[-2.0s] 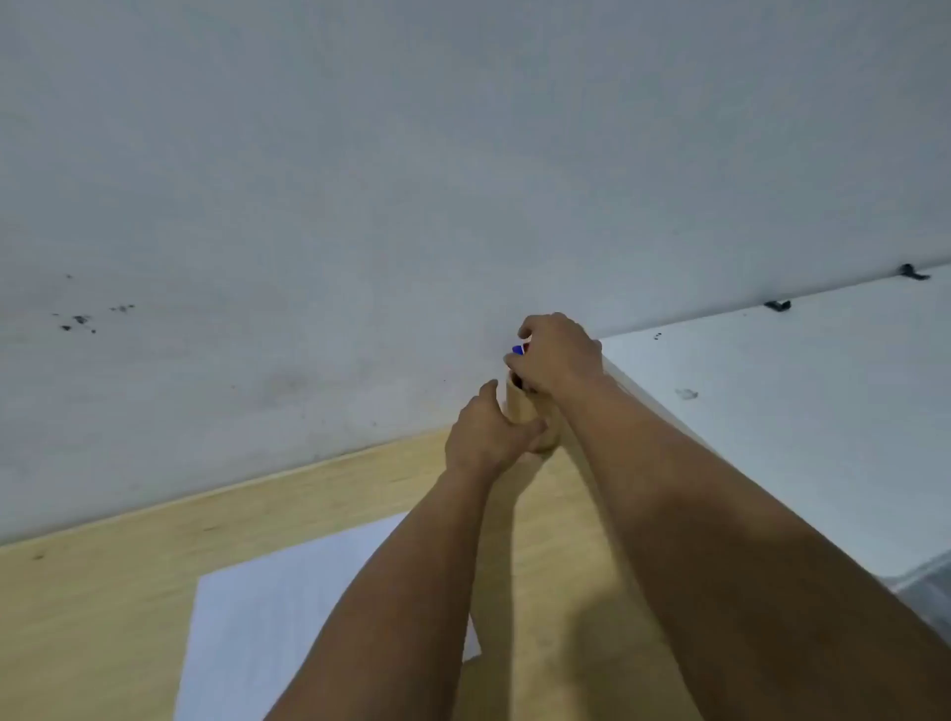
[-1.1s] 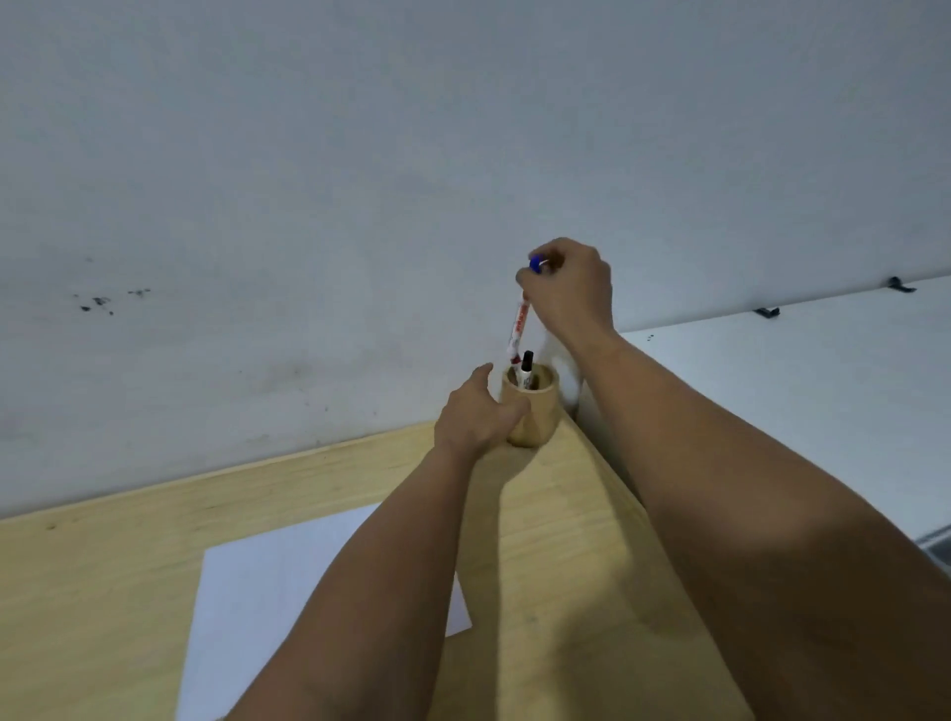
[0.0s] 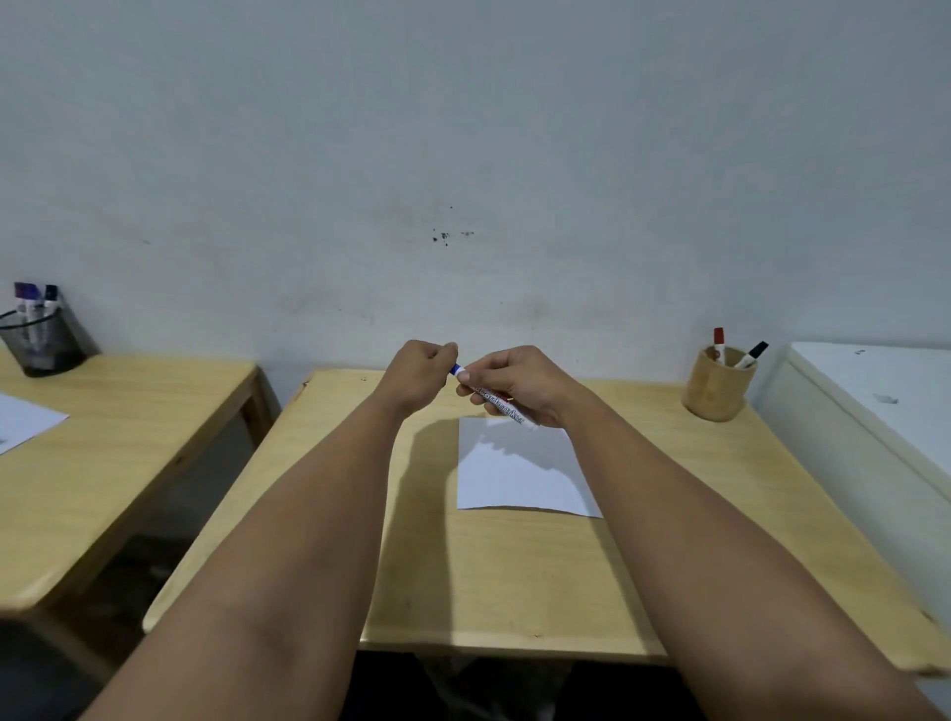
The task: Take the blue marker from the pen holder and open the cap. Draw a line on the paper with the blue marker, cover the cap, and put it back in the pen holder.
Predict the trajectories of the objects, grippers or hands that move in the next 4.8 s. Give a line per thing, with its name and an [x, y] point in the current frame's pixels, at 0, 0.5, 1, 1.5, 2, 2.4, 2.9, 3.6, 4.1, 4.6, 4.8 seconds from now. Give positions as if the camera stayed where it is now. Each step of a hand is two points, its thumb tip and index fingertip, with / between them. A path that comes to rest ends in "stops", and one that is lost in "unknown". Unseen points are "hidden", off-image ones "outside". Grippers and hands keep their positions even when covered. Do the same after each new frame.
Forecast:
blue marker with white barrel: [495, 400] [530, 396] [553, 360] [512, 387] [497, 408] [493, 408] [487, 406] [517, 371] [532, 377] [553, 372] [599, 371]
blue marker cap: [453, 369] [439, 395] [427, 417] [426, 420] [426, 420] [426, 420] [426, 420] [424, 416] [478, 360] [529, 350] [575, 347]
left hand: [452, 345]/[444, 375] [439, 369]/[413, 393] [448, 409]/[415, 424] [483, 483]/[461, 454] [469, 495]/[442, 442] [467, 498]/[435, 436] [467, 499]/[435, 436] [432, 416]/[434, 413] [476, 350]/[477, 351] [527, 341]/[527, 346] [570, 334]/[575, 341]
right hand: [464, 380]/[464, 385] [520, 370]/[520, 366] [528, 351]/[522, 352] [484, 371]/[480, 393] [476, 406]/[479, 424] [468, 405]/[474, 424] [466, 409]/[465, 424] [481, 362]/[496, 383] [531, 368]/[517, 360] [544, 369]/[539, 357] [583, 373]/[579, 353]

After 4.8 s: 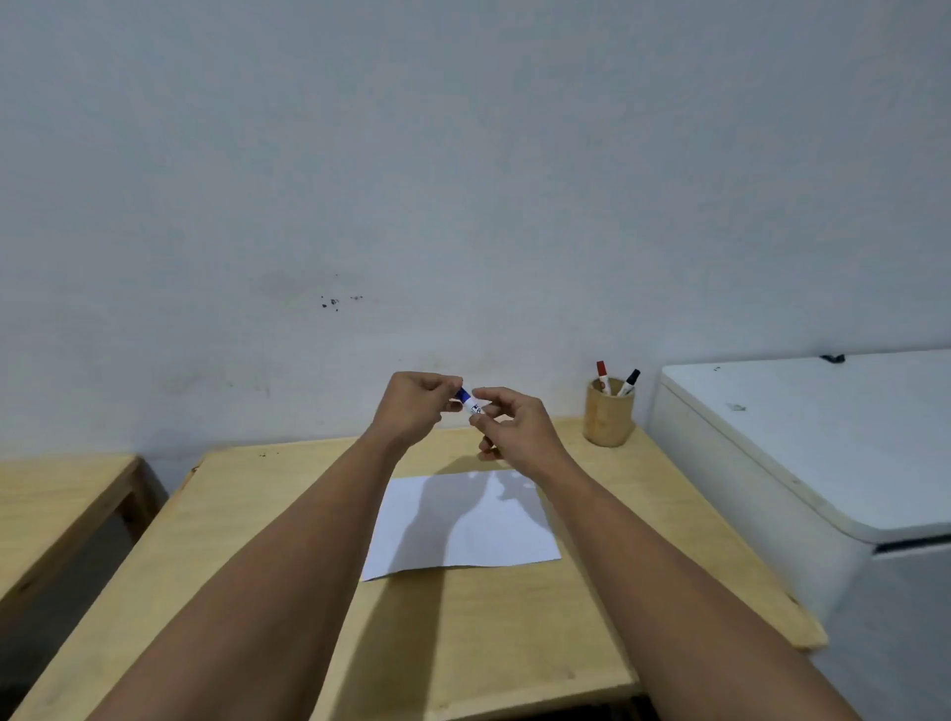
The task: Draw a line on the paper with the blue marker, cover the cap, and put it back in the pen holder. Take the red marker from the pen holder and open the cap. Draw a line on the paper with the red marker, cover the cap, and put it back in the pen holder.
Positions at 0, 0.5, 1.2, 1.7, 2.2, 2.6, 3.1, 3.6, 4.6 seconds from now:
blue marker with white barrel: [483, 416] [624, 338] [612, 392] stops
blue marker cap: [462, 395] [628, 309] [618, 381] stops
red marker with white barrel: [606, 385] [606, 385] [604, 376] [594, 340] [417, 424] [374, 420] [430, 410] [425, 424] [407, 461]
red marker cap: [602, 369] [602, 369] [608, 350] [565, 298] [376, 396] [348, 406] [337, 444] [327, 480] [327, 478]
left hand: [456, 383]/[464, 389] [598, 403]/[561, 370] [618, 423]/[592, 401] [537, 337]/[534, 364] [367, 366]/[370, 410] [336, 385]/[343, 418] [345, 457]/[319, 481] [353, 483]/[326, 487] [374, 560]/[343, 492]
right hand: [476, 419]/[470, 400] [617, 335]/[626, 321] [608, 350]/[612, 363] [567, 304]/[561, 305] [384, 407]/[387, 423] [357, 414]/[359, 423] [434, 404]/[419, 389] [400, 421]/[394, 423] [379, 468]/[383, 486]

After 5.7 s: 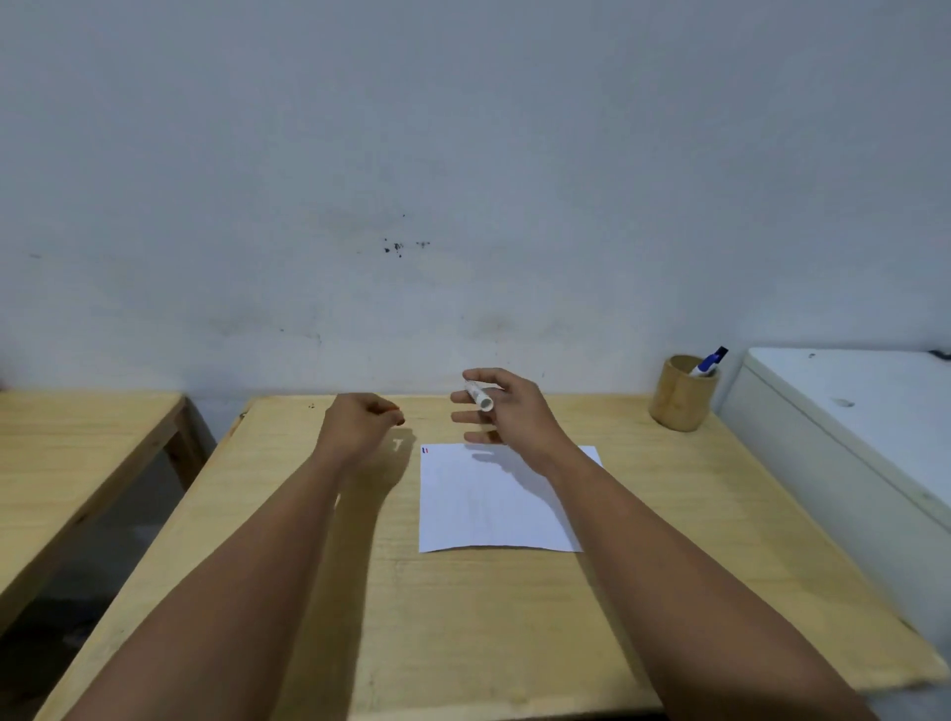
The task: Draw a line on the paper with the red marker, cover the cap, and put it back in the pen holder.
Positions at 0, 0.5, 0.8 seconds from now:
red marker with white barrel: [478, 395] [509, 376] [539, 378]
red marker cap: [400, 421] [480, 348] [518, 351]
left hand: [395, 416]/[400, 422] [473, 339]/[475, 335] [512, 342]/[514, 340]
right hand: [478, 399]/[462, 384] [507, 380]/[505, 364] [539, 383]/[534, 366]

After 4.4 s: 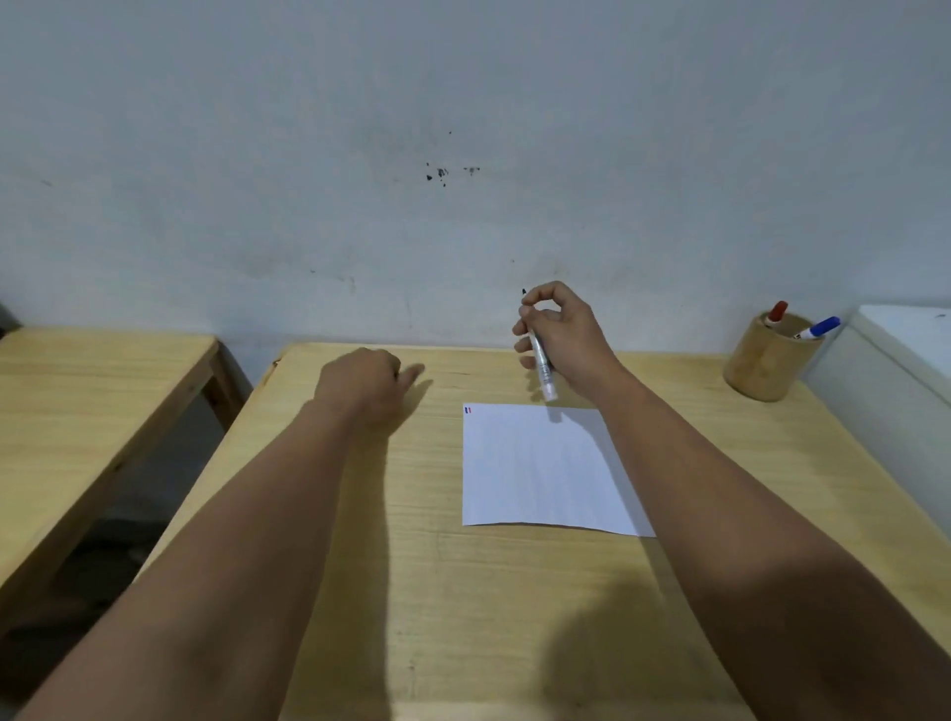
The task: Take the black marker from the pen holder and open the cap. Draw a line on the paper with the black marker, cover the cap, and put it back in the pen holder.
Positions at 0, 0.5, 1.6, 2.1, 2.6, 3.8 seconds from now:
black marker with white barrel: [538, 352] [548, 297] [521, 394] [514, 394] [516, 385] [610, 351]
black marker cap: [430, 368] [419, 391] [416, 400] [416, 400] [417, 398] [586, 323]
left hand: [419, 362]/[386, 395] [453, 385]/[409, 389] [489, 514]/[439, 420] [488, 515]/[440, 420] [429, 396]/[421, 370] [581, 307]/[584, 318]
right hand: [525, 313]/[524, 308] [525, 320]/[520, 326] [492, 393]/[499, 414] [485, 398]/[492, 416] [470, 370]/[487, 392] [596, 347]/[599, 337]

